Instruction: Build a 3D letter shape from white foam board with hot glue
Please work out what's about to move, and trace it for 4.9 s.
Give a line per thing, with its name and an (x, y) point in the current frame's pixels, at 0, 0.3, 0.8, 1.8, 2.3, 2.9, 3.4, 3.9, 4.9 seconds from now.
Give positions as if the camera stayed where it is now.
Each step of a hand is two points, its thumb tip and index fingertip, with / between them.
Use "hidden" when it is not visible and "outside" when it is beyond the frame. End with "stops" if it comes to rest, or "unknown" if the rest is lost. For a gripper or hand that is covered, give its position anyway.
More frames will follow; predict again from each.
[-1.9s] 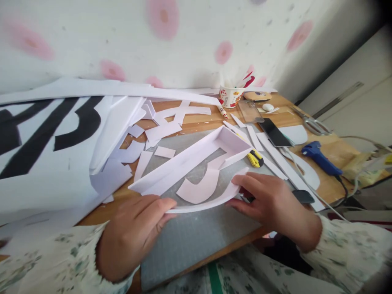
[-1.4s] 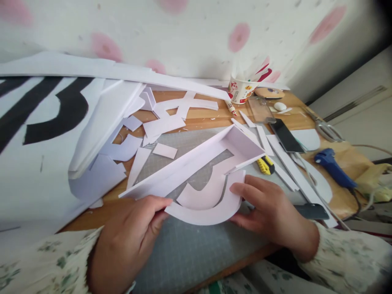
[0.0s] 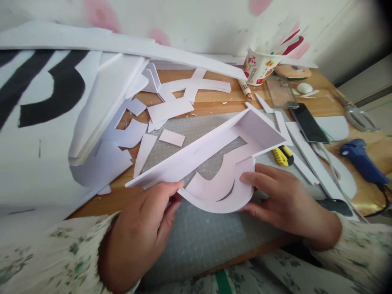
curved white foam board strip: (223, 206) (222, 205) (220, 204) (207, 198) (203, 196) (202, 200) (205, 196) (209, 197) (208, 195)
left hand: (176, 201)/(183, 189) (175, 202)/(180, 188) (174, 201)/(179, 185) (179, 201)/(178, 179) (174, 197)/(171, 175) (173, 197)/(169, 176) (172, 195)/(174, 175) (170, 194)/(182, 174) (184, 188)/(182, 172)
right hand: (239, 202)/(243, 188) (239, 202)/(244, 189) (236, 201)/(241, 188) (240, 190)/(228, 176) (241, 188)/(227, 164) (240, 192)/(227, 167) (236, 188)/(227, 163) stops

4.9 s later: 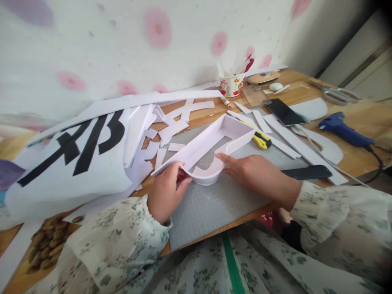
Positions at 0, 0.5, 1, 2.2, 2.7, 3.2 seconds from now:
right hand: (224, 170)/(217, 154) (223, 170)/(216, 153) (224, 170)/(216, 153) (228, 171)/(215, 153) (231, 173)/(216, 154) (233, 164)/(215, 156)

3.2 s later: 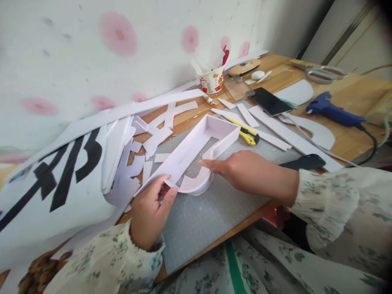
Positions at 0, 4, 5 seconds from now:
curved white foam board strip: (197, 189) (263, 186) (246, 207)
left hand: (174, 186)/(170, 177) (252, 244)/(249, 239) (242, 245)/(240, 232)

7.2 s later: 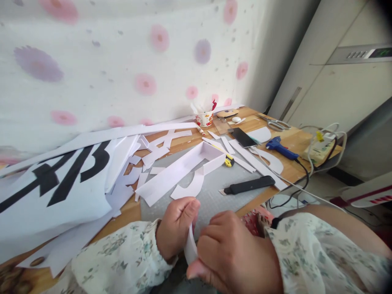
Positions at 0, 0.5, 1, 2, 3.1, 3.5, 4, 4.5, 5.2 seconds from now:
curved white foam board strip: (191, 247) (191, 259) (199, 251) (191, 208) (189, 191) stops
right hand: (188, 279)/(205, 262) (198, 284)/(217, 269) (222, 258)/(234, 255) (222, 193)/(225, 194) (201, 169)/(197, 172) stops

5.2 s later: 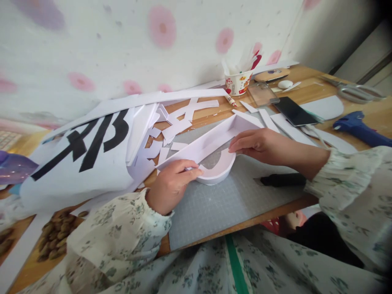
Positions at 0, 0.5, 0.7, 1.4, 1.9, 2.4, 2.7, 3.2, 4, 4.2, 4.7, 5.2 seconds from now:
right hand: (236, 151)/(229, 156) (236, 152)/(228, 156) (236, 152)/(228, 155) (236, 150)/(228, 155) (235, 159)/(229, 154) (231, 160)/(228, 154) (233, 156)/(227, 154) (233, 156)/(230, 157) unknown

